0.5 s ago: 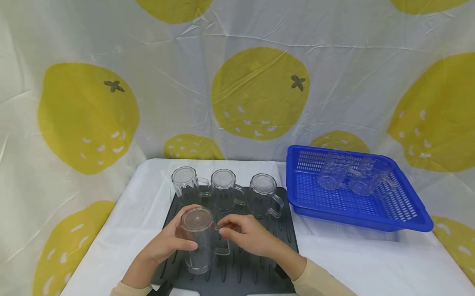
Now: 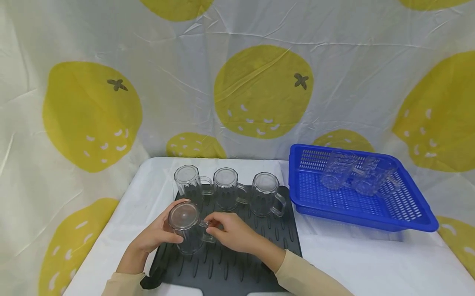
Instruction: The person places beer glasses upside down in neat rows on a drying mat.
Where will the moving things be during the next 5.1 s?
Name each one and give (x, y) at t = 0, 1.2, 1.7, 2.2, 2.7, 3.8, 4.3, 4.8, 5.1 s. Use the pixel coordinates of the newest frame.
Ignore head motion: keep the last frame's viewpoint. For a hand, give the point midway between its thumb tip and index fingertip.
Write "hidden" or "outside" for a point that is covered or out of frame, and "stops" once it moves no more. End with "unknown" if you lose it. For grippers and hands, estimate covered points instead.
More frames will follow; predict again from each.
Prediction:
left hand: (190, 220) (183, 219) (176, 228) (176, 243) (178, 253) (179, 258) stops
right hand: (208, 228) (203, 228) (216, 227) (244, 214) (316, 182) (370, 170) (361, 172) (356, 175) (356, 176)

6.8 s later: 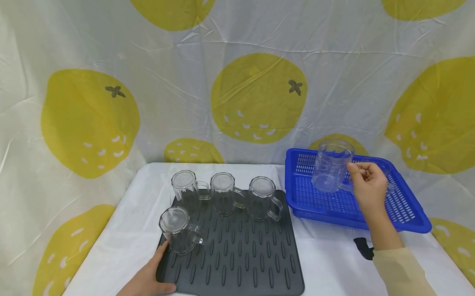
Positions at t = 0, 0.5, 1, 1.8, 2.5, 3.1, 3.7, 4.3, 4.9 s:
clear beer mug: (332, 166) (321, 169) (304, 177) (272, 191) (255, 198) (250, 203) (242, 210) (229, 235) (230, 251)
left hand: (176, 265) (177, 264) (176, 263) (176, 263) (176, 262) (167, 270) (235, 242) (241, 237) (240, 233)
right hand: (356, 166) (348, 169) (331, 176) (298, 189) (278, 196) (273, 200) (267, 208) (253, 236) (250, 265)

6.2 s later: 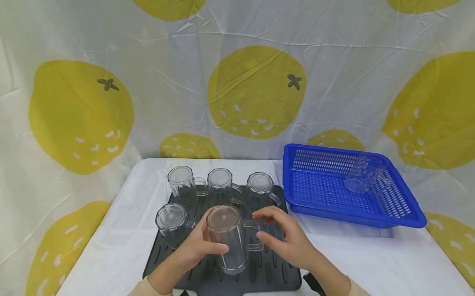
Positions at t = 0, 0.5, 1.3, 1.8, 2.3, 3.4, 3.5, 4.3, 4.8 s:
clear beer mug: (229, 239) (230, 229) stops
left hand: (232, 227) (235, 226) (231, 221) (227, 215) (220, 215) (203, 254) (199, 259) (165, 253) (171, 257)
right hand: (260, 226) (252, 228) (249, 227) (251, 227) (255, 226) (280, 201) (286, 195) (350, 168) (401, 173)

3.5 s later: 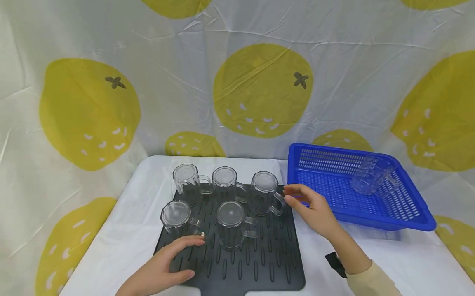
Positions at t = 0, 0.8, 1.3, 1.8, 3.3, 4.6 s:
left hand: (203, 257) (170, 250) (176, 254) (176, 254) unknown
right hand: (290, 195) (357, 168) (410, 174) (407, 177) unknown

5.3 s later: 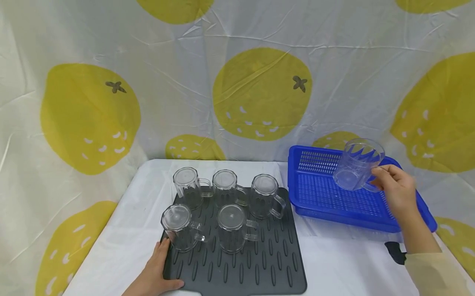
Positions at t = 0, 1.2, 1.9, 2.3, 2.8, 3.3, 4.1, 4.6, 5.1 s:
clear beer mug: (358, 165) (311, 181) (291, 200) (284, 208) (278, 210) (273, 213) (270, 220) (266, 229) (267, 247)
right hand: (379, 174) (344, 194) (322, 211) (315, 218) (307, 219) (302, 223) (298, 230) (296, 241) (299, 260)

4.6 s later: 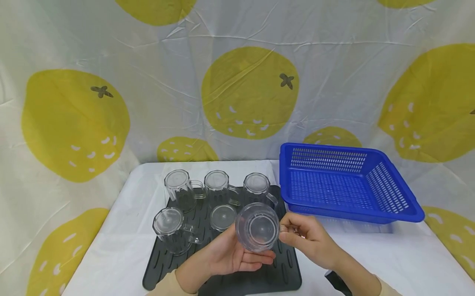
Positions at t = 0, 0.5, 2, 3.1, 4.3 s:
clear beer mug: (258, 228) (259, 246) (269, 257) (270, 238) hidden
left hand: (265, 229) (271, 227) (278, 234) (279, 232) unknown
right hand: (287, 238) (291, 256) (300, 241) (301, 227) unknown

